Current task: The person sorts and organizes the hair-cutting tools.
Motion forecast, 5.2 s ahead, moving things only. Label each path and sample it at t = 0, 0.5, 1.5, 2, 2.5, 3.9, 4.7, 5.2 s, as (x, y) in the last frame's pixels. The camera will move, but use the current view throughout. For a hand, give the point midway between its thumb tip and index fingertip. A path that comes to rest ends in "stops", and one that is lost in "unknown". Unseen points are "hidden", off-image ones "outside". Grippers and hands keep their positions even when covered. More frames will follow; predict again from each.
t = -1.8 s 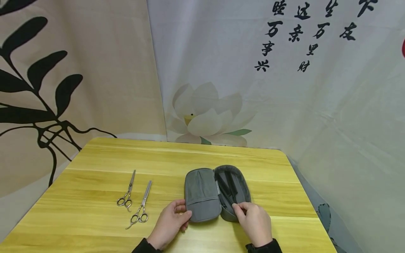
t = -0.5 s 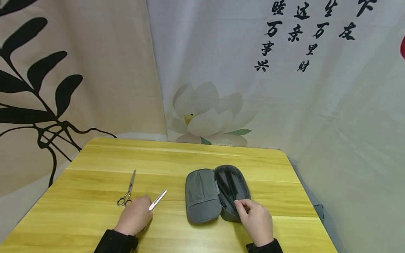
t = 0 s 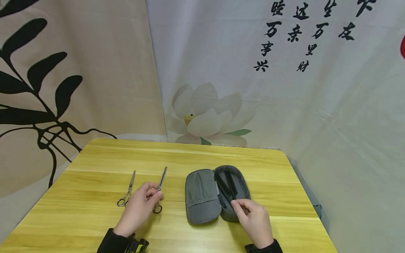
gray zippered tool case: (218, 195) (218, 193) (218, 193) (218, 194) (217, 194) (190, 175) (196, 178) (196, 179)
silver thinning shears: (159, 191) (197, 208) (200, 206) (211, 197) (213, 197) (218, 198) stops
left hand: (159, 191) (199, 204) (201, 204) (187, 195) (186, 195) (176, 186) (182, 190) (182, 191)
right hand: (230, 204) (210, 211) (207, 221) (215, 210) (217, 207) (222, 202) (223, 207) (220, 207)

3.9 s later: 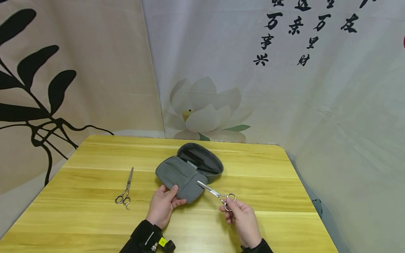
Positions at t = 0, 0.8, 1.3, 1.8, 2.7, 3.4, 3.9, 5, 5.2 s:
gray zippered tool case: (189, 171) (195, 175) (195, 176) (193, 175) (191, 177) (198, 185) (196, 186) (204, 191) (203, 191)
silver thinning shears: (218, 195) (215, 195) (214, 195) (213, 194) (212, 195) (204, 197) (199, 196) (192, 194) (190, 192)
left hand: (175, 183) (181, 187) (180, 189) (181, 184) (189, 188) (194, 195) (168, 185) (181, 195) (180, 195)
right hand: (221, 199) (222, 203) (219, 203) (217, 204) (215, 204) (208, 210) (203, 212) (200, 210) (202, 209)

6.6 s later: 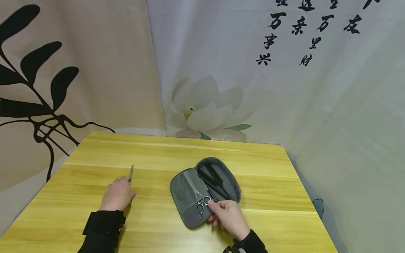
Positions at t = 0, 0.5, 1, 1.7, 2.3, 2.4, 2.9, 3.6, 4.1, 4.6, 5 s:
gray zippered tool case: (205, 190) (205, 191) (205, 190) (205, 190) (205, 190) (205, 190) (204, 190) (186, 173) (188, 173) (194, 177) (194, 177)
silver thinning shears: (197, 195) (193, 180) stops
silver hair-cutting scissors: (130, 182) (134, 192) (162, 179) (196, 196) (200, 195) (203, 195) (205, 191) (209, 194) (200, 195) stops
left hand: (130, 190) (132, 198) (164, 179) (199, 195) (171, 190) (171, 190) (175, 189) (164, 179) (169, 182) (176, 188) (176, 193)
right hand: (206, 208) (218, 201) (209, 197) (210, 194) (215, 192) (217, 192) (219, 191) (219, 195) (209, 201) stops

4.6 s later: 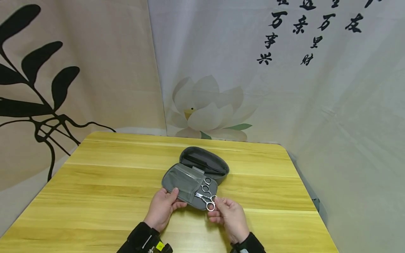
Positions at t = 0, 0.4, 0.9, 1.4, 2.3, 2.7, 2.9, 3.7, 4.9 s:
silver hair-cutting scissors: (199, 196) (199, 195) (198, 198) (196, 201) (197, 206) (203, 210) (201, 208) (184, 196) (179, 195)
left hand: (176, 187) (176, 193) (186, 199) (186, 201) (198, 211) (199, 216) (197, 214) (166, 187) (179, 199)
right hand: (211, 201) (212, 200) (210, 202) (205, 205) (201, 207) (202, 208) (201, 207) (198, 210) (199, 210)

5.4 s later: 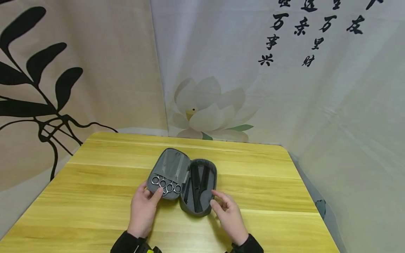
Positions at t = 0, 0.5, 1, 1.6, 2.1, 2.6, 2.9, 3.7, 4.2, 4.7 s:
gray zippered tool case: (184, 181) (198, 183) (200, 185) (200, 186) (199, 187) (198, 196) (200, 199) (200, 201) stops
left hand: (155, 182) (186, 185) (199, 201) (195, 202) (180, 181) (190, 190) (194, 195) stops
right hand: (209, 196) (206, 202) (208, 203) (210, 200) (209, 201) (209, 207) (214, 199) (193, 170) (181, 181) (184, 175)

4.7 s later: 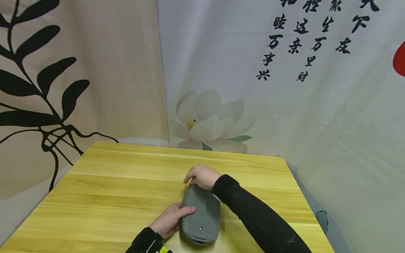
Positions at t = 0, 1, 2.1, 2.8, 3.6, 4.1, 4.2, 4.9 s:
left hand: (195, 207) (195, 206) (195, 206) (193, 204) (191, 191) stops
right hand: (185, 184) (179, 179) (184, 186) (186, 176) (195, 179) (214, 187) (215, 190) (212, 202)

